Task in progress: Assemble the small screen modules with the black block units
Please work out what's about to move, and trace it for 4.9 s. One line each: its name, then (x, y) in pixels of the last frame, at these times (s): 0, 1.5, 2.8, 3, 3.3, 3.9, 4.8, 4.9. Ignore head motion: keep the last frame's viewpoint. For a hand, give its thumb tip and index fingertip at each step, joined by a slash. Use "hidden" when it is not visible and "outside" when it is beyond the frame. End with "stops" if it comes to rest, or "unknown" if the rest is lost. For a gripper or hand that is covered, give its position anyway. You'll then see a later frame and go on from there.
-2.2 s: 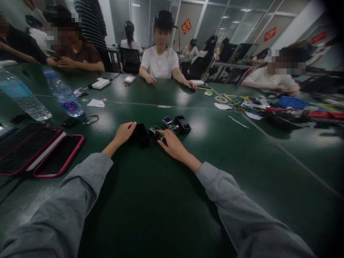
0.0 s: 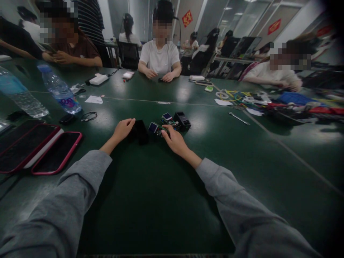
right hand: (163, 131)/(162, 127) (159, 135)/(159, 127) stops

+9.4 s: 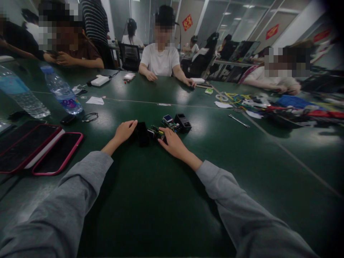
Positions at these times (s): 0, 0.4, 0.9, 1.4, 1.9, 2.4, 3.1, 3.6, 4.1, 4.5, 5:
green circuit board with small screen: (156, 133) (156, 134) (156, 133) (156, 133) (156, 134) (156, 134) (156, 133) (156, 134) (156, 134) (156, 134) (162, 129)

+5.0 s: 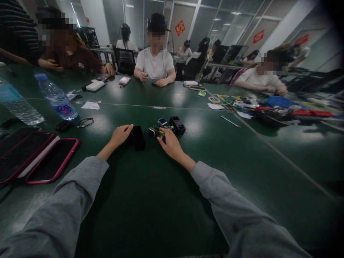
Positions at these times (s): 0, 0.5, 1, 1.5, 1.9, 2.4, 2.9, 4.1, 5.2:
green circuit board with small screen: (157, 133) (155, 134) (154, 135) (154, 135) (154, 138) (153, 141) (154, 137) (152, 139) (152, 140)
right hand: (158, 138)/(159, 129) (157, 141)/(158, 129) (159, 141)/(156, 130) (156, 142)/(157, 130) (158, 142)/(156, 134) (155, 145)/(154, 136) (157, 141)/(157, 133) (156, 144)/(153, 135) (154, 144)/(153, 135)

